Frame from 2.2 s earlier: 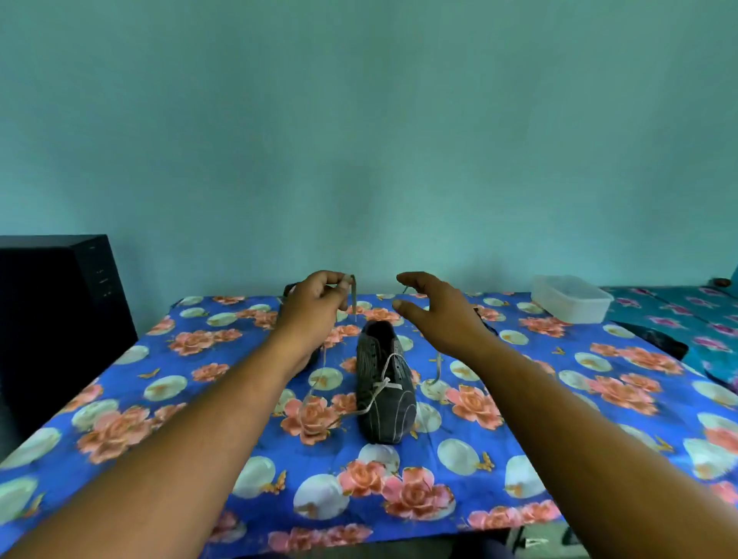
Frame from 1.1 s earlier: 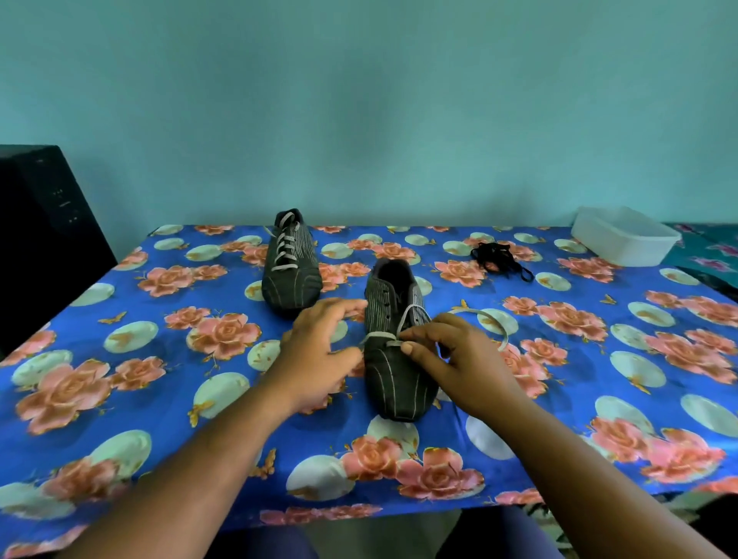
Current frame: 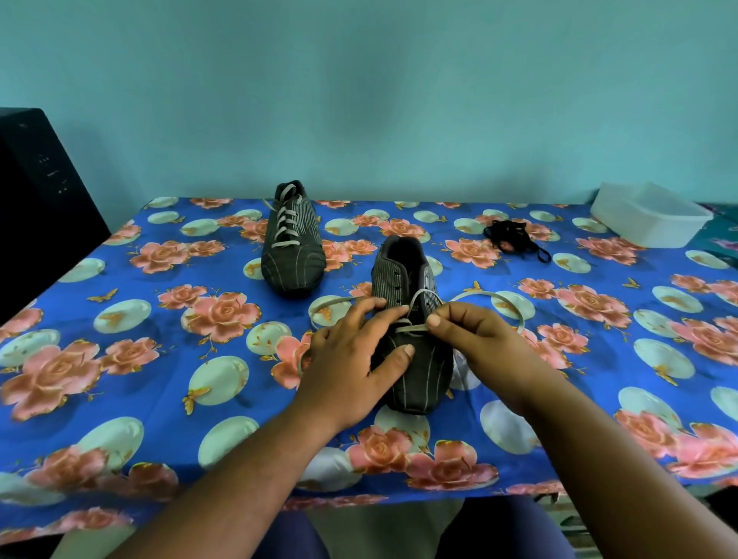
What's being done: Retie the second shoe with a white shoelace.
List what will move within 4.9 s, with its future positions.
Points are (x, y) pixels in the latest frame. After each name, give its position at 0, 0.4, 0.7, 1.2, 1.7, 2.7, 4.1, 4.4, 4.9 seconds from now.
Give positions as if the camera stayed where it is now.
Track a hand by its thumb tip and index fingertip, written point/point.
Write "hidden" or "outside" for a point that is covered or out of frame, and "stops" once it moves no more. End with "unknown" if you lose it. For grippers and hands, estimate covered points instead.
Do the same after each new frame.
dark striped shoe: (411, 328) (411, 327) (409, 328) (410, 327) (410, 327) (412, 328) (426, 336) stops
white shoelace: (416, 322) (419, 320) (415, 318) (422, 322) (433, 319) (414, 323) (437, 335) (459, 329) (542, 216)
left hand: (407, 344)/(406, 304) (408, 346)/(405, 306) (409, 346)/(404, 308) (408, 344)/(403, 310) (412, 349)/(403, 316) (394, 325)/(380, 330) (390, 257)/(386, 261) (405, 131)/(425, 136) unknown
right hand: (429, 319)/(427, 336) (432, 306)/(429, 328) (408, 325)/(412, 336) (441, 284)/(434, 286) (472, 258)/(468, 270) (424, 314)/(413, 287) (496, 252)/(491, 259) (580, 131)/(539, 131) unknown

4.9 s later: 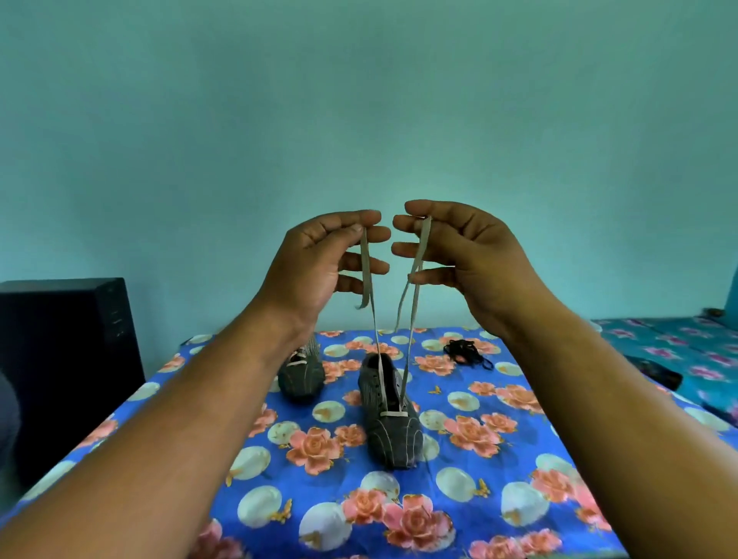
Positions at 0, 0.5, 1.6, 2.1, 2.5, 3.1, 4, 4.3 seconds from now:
dark striped shoe: (390, 413) (390, 413) (390, 413) (390, 413) (388, 409) (378, 376) stops
white shoelace: (392, 334) (394, 295) (384, 302) (391, 423) (393, 433) (382, 398) (384, 387) (379, 391)
left hand: (352, 228)/(379, 218) (367, 144)/(379, 132) (352, 138)/(360, 146) (366, 389)/(347, 351) (387, 418)/(364, 385) (379, 381)/(364, 359) (366, 382)/(362, 384) (367, 384)/(363, 385)
right hand: (426, 225)/(409, 210) (433, 121)/(407, 146) (419, 128)/(407, 174) (405, 336)/(406, 352) (392, 398)/(401, 390) (380, 368)/(381, 366) (398, 366)/(396, 367) (403, 362)/(404, 365)

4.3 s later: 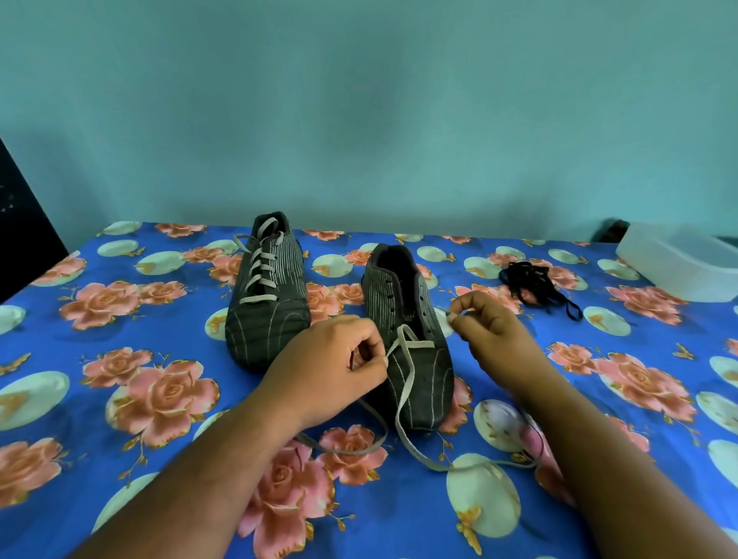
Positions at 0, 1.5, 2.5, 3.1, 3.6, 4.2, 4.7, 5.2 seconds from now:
white shoelace: (406, 369) (403, 371) (399, 367) (406, 362) (409, 352) (410, 345) (401, 346) (385, 344)
left hand: (386, 359)/(379, 364) (385, 331)/(382, 315) (349, 306)/(350, 311) (386, 339)/(383, 325) (352, 309)/(365, 316) (323, 287)/(345, 296) (375, 338)/(369, 336) (294, 299)/(288, 302)
right hand: (451, 314)/(452, 320) (407, 325)/(407, 330) (428, 323)/(409, 315) (456, 363)/(444, 323) (450, 328)/(439, 275) (476, 293)/(468, 267) (422, 341)/(435, 285) (418, 360)/(424, 295)

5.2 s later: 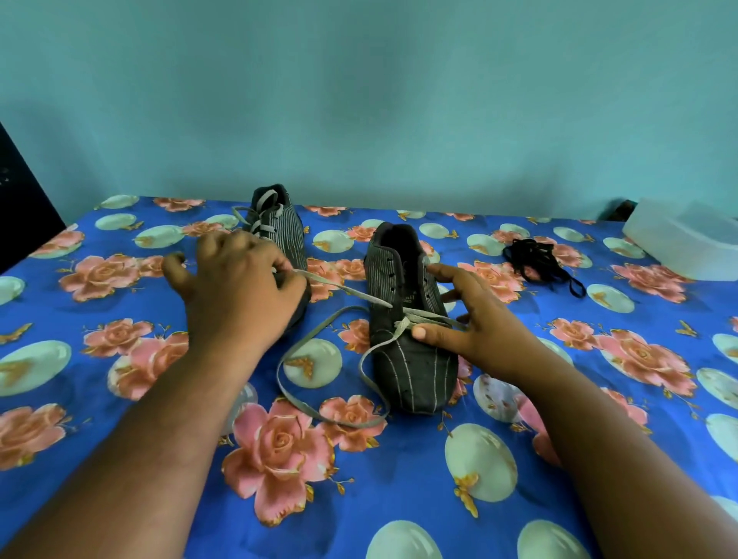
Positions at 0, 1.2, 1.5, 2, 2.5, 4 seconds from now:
white shoelace: (386, 317) (395, 327) (382, 322) (396, 322) (396, 327) (402, 335)
left hand: (294, 271)/(288, 274) (382, 300)/(377, 305) (317, 257)/(320, 265) (356, 279)/(352, 271) (362, 285)/(356, 299) (386, 313)/(401, 297)
right hand: (419, 332)/(426, 269) (415, 336)/(406, 307) (414, 336)/(407, 309) (420, 308)/(409, 302) (409, 318)/(405, 316) (410, 321)/(403, 317)

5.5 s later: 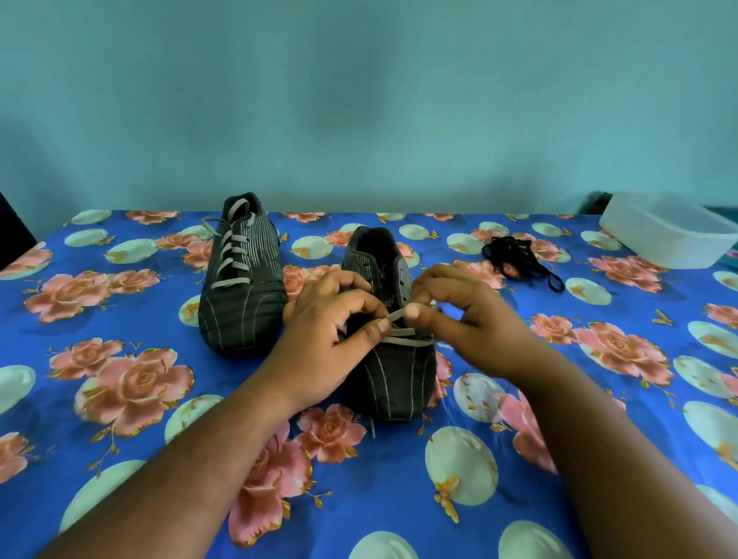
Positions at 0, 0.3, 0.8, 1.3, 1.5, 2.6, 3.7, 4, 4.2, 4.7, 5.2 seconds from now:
white shoelace: (397, 320) (411, 312) (408, 325) (390, 295) (379, 314) (388, 317) (388, 320) (371, 303) (381, 303) (409, 295) (414, 294)
left hand: (390, 322)/(386, 318) (383, 322)/(382, 313) (403, 319)/(393, 321) (329, 269)/(324, 272) (318, 261)/(321, 263) (393, 313)/(394, 296) (392, 314)/(389, 310) (342, 285)/(339, 281) (349, 287)/(345, 270) (403, 293)/(398, 296) (409, 288)/(413, 279)
right hand: (404, 308)/(411, 321) (474, 246)/(470, 273) (396, 301)/(392, 315) (477, 241)/(464, 262) (500, 232)/(487, 256) (393, 311)/(390, 328) (401, 315)/(392, 326) (441, 274)/(435, 287) (435, 282)/(433, 293) (437, 280)/(434, 293) (428, 285)/(419, 298)

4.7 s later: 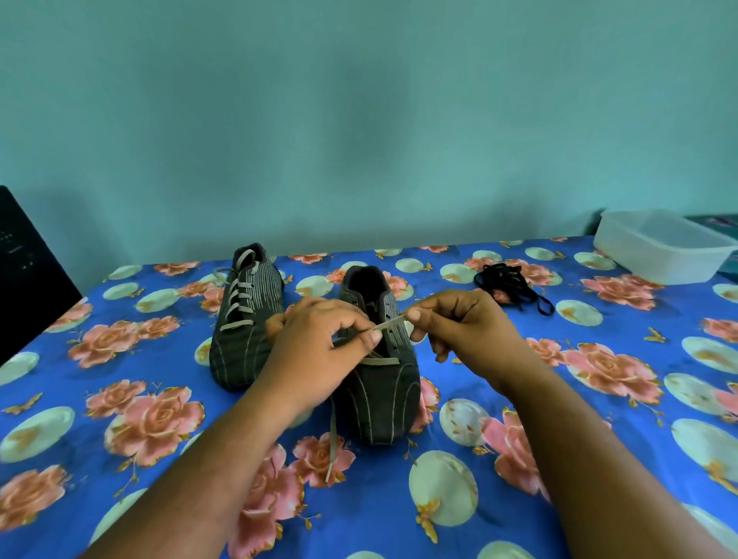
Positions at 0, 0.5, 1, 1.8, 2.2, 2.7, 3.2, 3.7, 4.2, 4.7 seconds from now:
white shoelace: (386, 328) (393, 327) (382, 338) (390, 350) (395, 352) (397, 351) (391, 348) (381, 354) (390, 353) (377, 353)
left hand: (378, 327)/(378, 330) (387, 321)/(392, 313) (376, 328)/(376, 327) (385, 340)/(381, 341) (383, 341)/(382, 343) (389, 343)/(389, 340) (394, 364)/(379, 315) (391, 372)/(357, 294) stops
right hand: (411, 313)/(411, 325) (406, 318)/(401, 329) (381, 334)/(397, 331) (388, 334)/(401, 345) (404, 347)/(400, 341) (406, 344)/(405, 345) (487, 295)/(476, 297) (406, 346)/(411, 348) (454, 317)/(465, 299) (426, 321)/(435, 327)

